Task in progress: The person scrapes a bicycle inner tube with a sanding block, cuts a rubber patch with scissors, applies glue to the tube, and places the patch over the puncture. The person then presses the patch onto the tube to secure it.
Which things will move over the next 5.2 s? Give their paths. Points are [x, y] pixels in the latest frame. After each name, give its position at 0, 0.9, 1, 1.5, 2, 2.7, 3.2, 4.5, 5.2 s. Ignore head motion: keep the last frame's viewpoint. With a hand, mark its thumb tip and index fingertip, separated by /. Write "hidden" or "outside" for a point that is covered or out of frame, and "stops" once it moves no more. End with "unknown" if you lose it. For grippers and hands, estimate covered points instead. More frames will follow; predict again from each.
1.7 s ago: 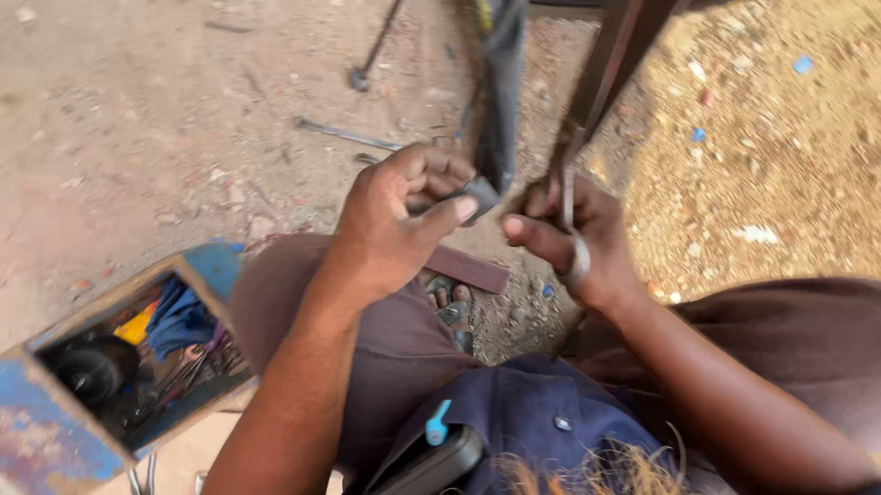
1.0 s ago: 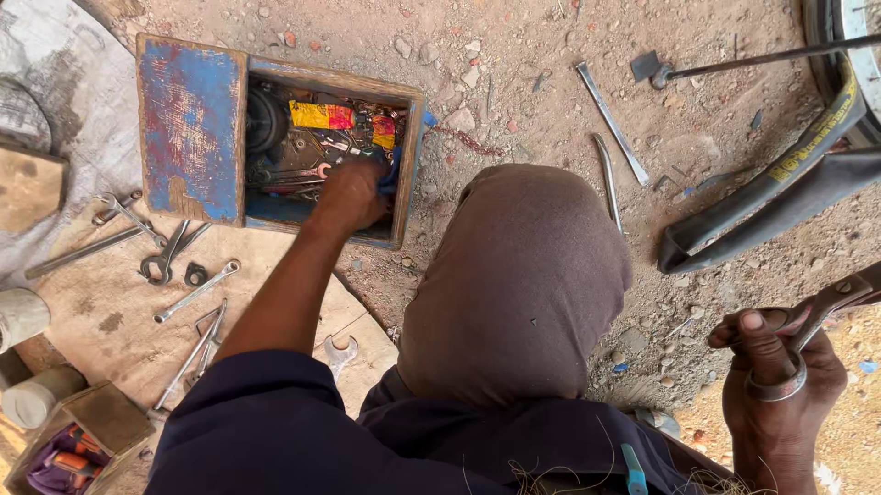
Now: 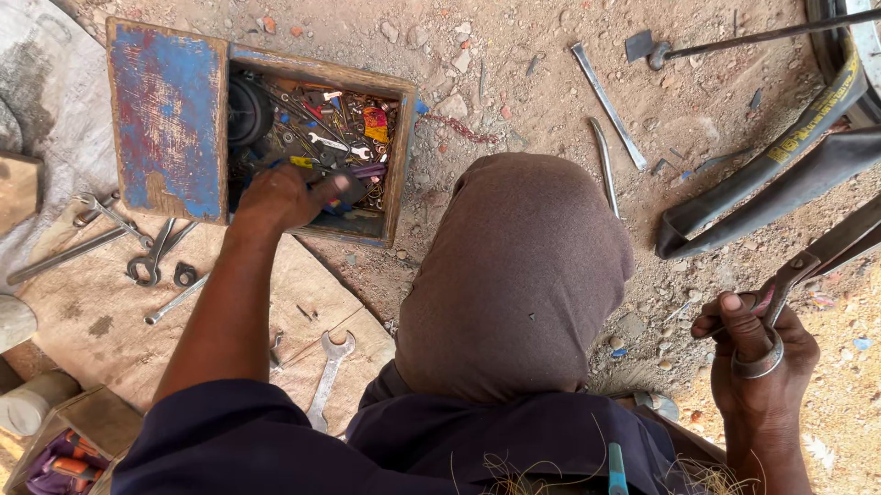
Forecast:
large metal scissors: [800, 265] [802, 258] [799, 261] [801, 256] [768, 267] [755, 260] [757, 262] [601, 288] [662, 275]
blue cloth: [330, 197] [310, 168] [307, 164] [290, 141] [327, 159] [352, 181] stops
round black container: [244, 111] [244, 111] [244, 111] [244, 111] [244, 111] [319, 102] [364, 117] stops
yellow and red glue tube: [303, 162] [305, 138] [305, 138] [387, 125] [403, 150] stops
left hand: [339, 184]/[307, 177] [313, 155]/[284, 139] [304, 154]/[270, 141] [381, 116]/[379, 93] [317, 128]/[322, 125] [337, 145]/[285, 125] [298, 122]/[287, 127] [283, 122]/[281, 114] [371, 159]/[325, 84]
right hand: [730, 302]/[726, 310] [727, 296]/[723, 304] [729, 297]/[726, 305] [721, 303]/[723, 313] [698, 309]/[704, 313] [688, 309]/[695, 317] [686, 312]/[697, 321] [594, 354]/[619, 340] [625, 332]/[648, 336]

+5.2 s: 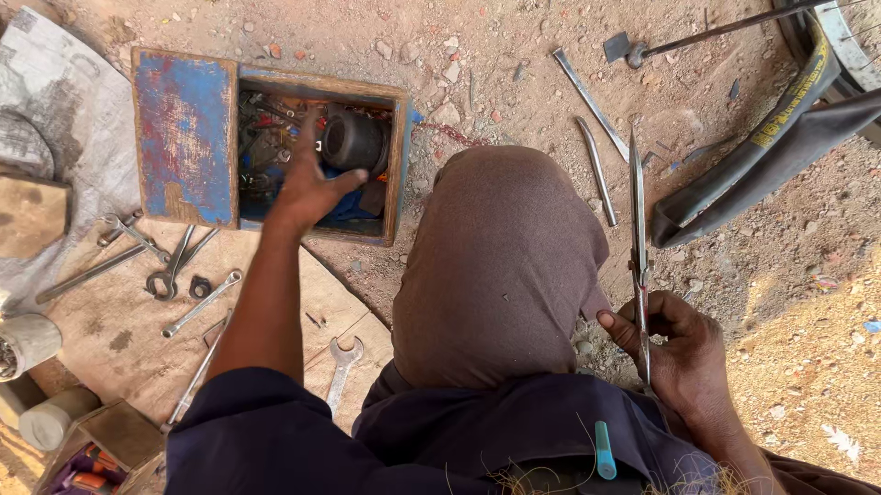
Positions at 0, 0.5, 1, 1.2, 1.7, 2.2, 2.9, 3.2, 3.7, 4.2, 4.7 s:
large metal scissors: [639, 264] [656, 258] [634, 271] [632, 284] [530, 325] [524, 319] [660, 264] [673, 266] [686, 278] [692, 271] [686, 281]
small black rubber patch: hidden hidden hidden [336, 131] [449, 240] [440, 239] [317, 141] [568, 106] [740, 192] [750, 209] [744, 204]
round black container: [354, 142] [287, 120] [269, 136] [269, 131] [269, 116] stops
left hand: [361, 173]/[314, 107] [308, 158]/[265, 116] [329, 123]/[325, 117] [329, 132]/[334, 115] [441, 248]/[443, 212] [424, 249]/[426, 220] [349, 144]/[352, 109] [561, 129]/[578, 68] [734, 205]/[754, 172] [740, 225]/[757, 191] [737, 212]/[762, 158]
right hand: [608, 321]/[631, 324] [610, 322]/[632, 325] [613, 324]/[638, 330] [597, 351]/[624, 353] [530, 403]/[543, 379] [531, 392]/[563, 375] [614, 331]/[642, 337] [625, 337]/[667, 345] [628, 333]/[669, 329] [632, 338]/[668, 333] [628, 341]/[666, 341]

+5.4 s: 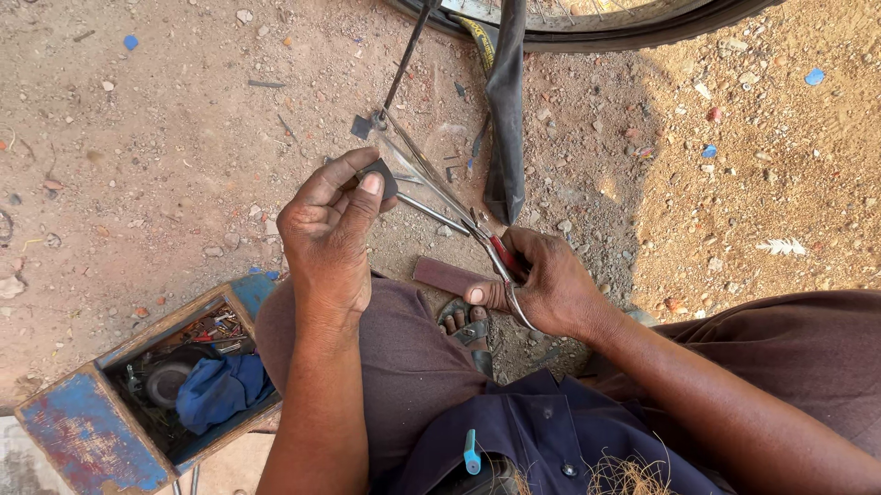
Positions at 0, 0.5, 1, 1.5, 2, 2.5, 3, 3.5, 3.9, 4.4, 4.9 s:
large metal scissors: [471, 226] [474, 222] [472, 222] [462, 219] [474, 209] [462, 210] [476, 206] [472, 349] [468, 337] stops
reddish-brown sanding block: [458, 281] [458, 281] [458, 281] [458, 281] [458, 281] [458, 281] [458, 281] [458, 281] [454, 279] [561, 211] [699, 116]
small black rubber patch: [379, 180] [404, 199] [401, 201] [382, 192] [370, 177] [387, 193] [371, 184] [358, 164] [388, 175] [508, 106] [580, 168]
left hand: [378, 181]/[371, 154] [404, 209]/[392, 182] [403, 204]/[377, 170] [388, 196]/[377, 172] [378, 179]/[364, 154] [391, 203]/[374, 177] [375, 185]/[345, 146] [361, 178]/[353, 156] [382, 187]/[384, 168] [493, 131]/[499, 95] [564, 194]/[576, 184]
right hand: [457, 301]/[505, 274] [456, 309]/[500, 260] [459, 311]/[508, 268] [463, 311]/[507, 259] [456, 295]/[508, 269] [461, 316]/[502, 256] [459, 283]/[506, 269] [480, 340]/[483, 319] [467, 296]/[454, 256] [548, 216]/[549, 166] [601, 160]/[670, 83]

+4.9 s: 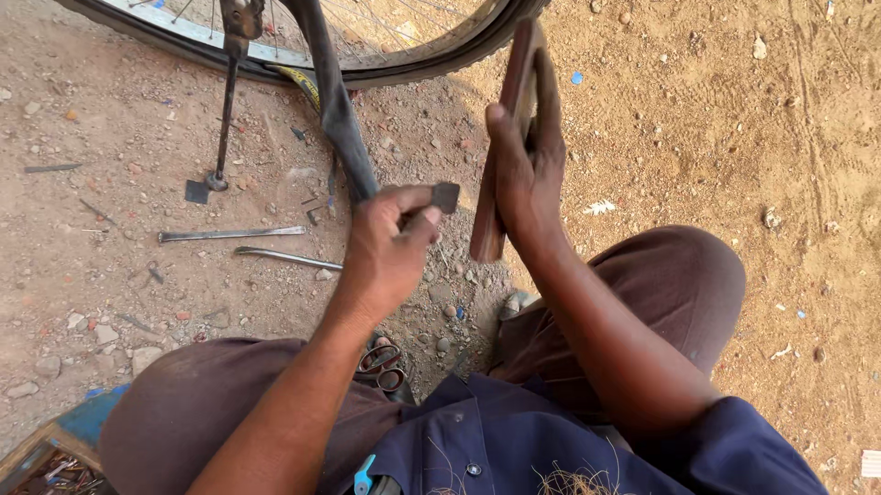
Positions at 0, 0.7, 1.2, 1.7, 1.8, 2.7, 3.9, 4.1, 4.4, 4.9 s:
reddish-brown sanding block: [507, 140] [503, 181] [494, 191] [462, 207] [448, 284] [486, 130] [442, 266] [491, 131] [486, 121] [441, 249]
small black rubber patch: [443, 197] [444, 181] [474, 222] [414, 179] [413, 171] [438, 201] [434, 192] [434, 190] [440, 212] [381, 158]
left hand: [435, 221]/[443, 211] [445, 213]/[456, 202] [450, 217]/[463, 206] [421, 218]/[429, 202] [420, 218]/[427, 206] [430, 216]/[441, 202] [412, 203]/[422, 192] [421, 211]/[428, 207] [428, 206]/[438, 197] [408, 194]/[420, 175]
right hand: [454, 187]/[491, 119] [517, 113]/[563, 81] [510, 114]/[545, 82] [492, 115]/[531, 77] [480, 122]/[519, 80] [485, 107]/[526, 62] [469, 138]/[508, 86] [490, 114]/[535, 71] [476, 109]/[516, 65] [484, 107]/[526, 65]

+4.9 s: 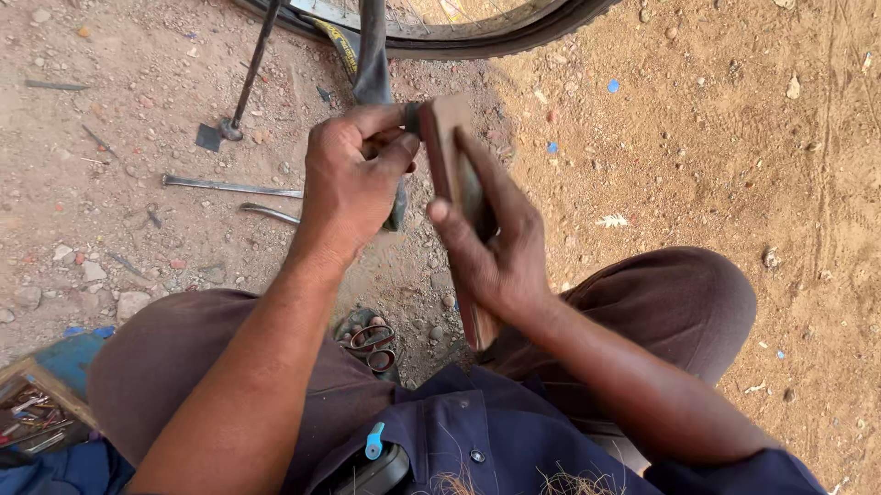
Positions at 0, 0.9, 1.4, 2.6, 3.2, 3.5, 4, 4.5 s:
reddish-brown sanding block: [463, 223] [473, 216] [510, 138] [536, 123] [539, 111] [513, 136] [473, 201] [515, 151]
small black rubber patch: [412, 118] [456, 172] [478, 199] [460, 118] [479, 193] [482, 192] [421, 125] [443, 138]
left hand: [436, 161]/[450, 143] [436, 179]/[448, 176] [455, 183]/[464, 181] [458, 155]/[473, 135] [462, 179]/[475, 168] [462, 176]/[473, 162] [417, 152]/[425, 139] [445, 176]/[453, 161]
right hand: [528, 78]/[572, 41] [443, 188]/[480, 116] [529, 78]/[571, 38] [556, 73]/[588, 31] [537, 79]/[571, 47] [519, 95]/[558, 53] [447, 201]/[485, 127] [526, 102]/[573, 56]

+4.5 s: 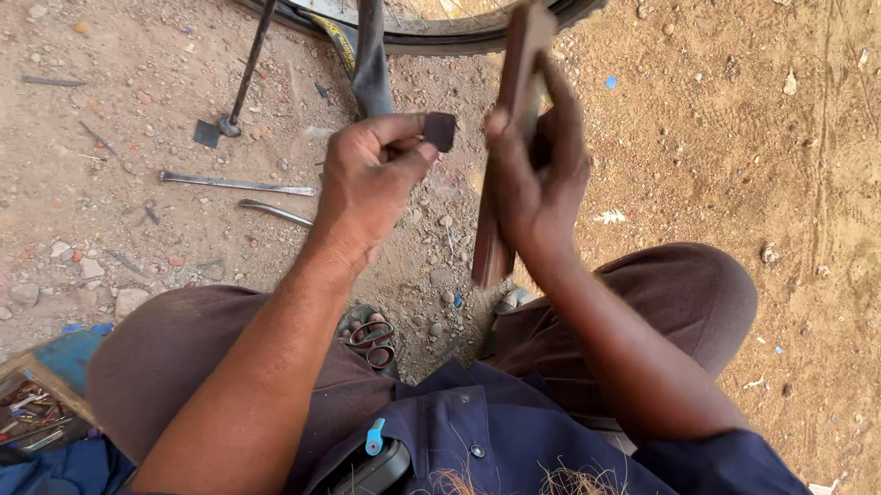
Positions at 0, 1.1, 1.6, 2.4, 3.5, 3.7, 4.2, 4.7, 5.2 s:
reddish-brown sanding block: [511, 144] [460, 210] [480, 169] [556, 85] [539, 93] [480, 176] [535, 91] [453, 221] [501, 115]
small black rubber patch: [438, 132] [402, 111] [429, 133] [476, 173] [455, 152] [456, 156] [459, 166] [405, 102] [465, 184]
left hand: [441, 170]/[448, 155] [423, 157]/[438, 146] [448, 170]/[455, 164] [461, 172]/[472, 167] [443, 175]/[456, 159] [442, 171]/[450, 164] [444, 172]/[452, 165] [429, 150]/[440, 139] [441, 175]/[452, 172]
right hand: [521, 94]/[569, 47] [490, 107]/[534, 55] [484, 100]/[524, 51] [540, 70]/[578, 35] [522, 78]/[565, 35] [492, 98]/[535, 45] [524, 71]/[565, 32] [482, 99]/[523, 49] [508, 74]/[547, 33]

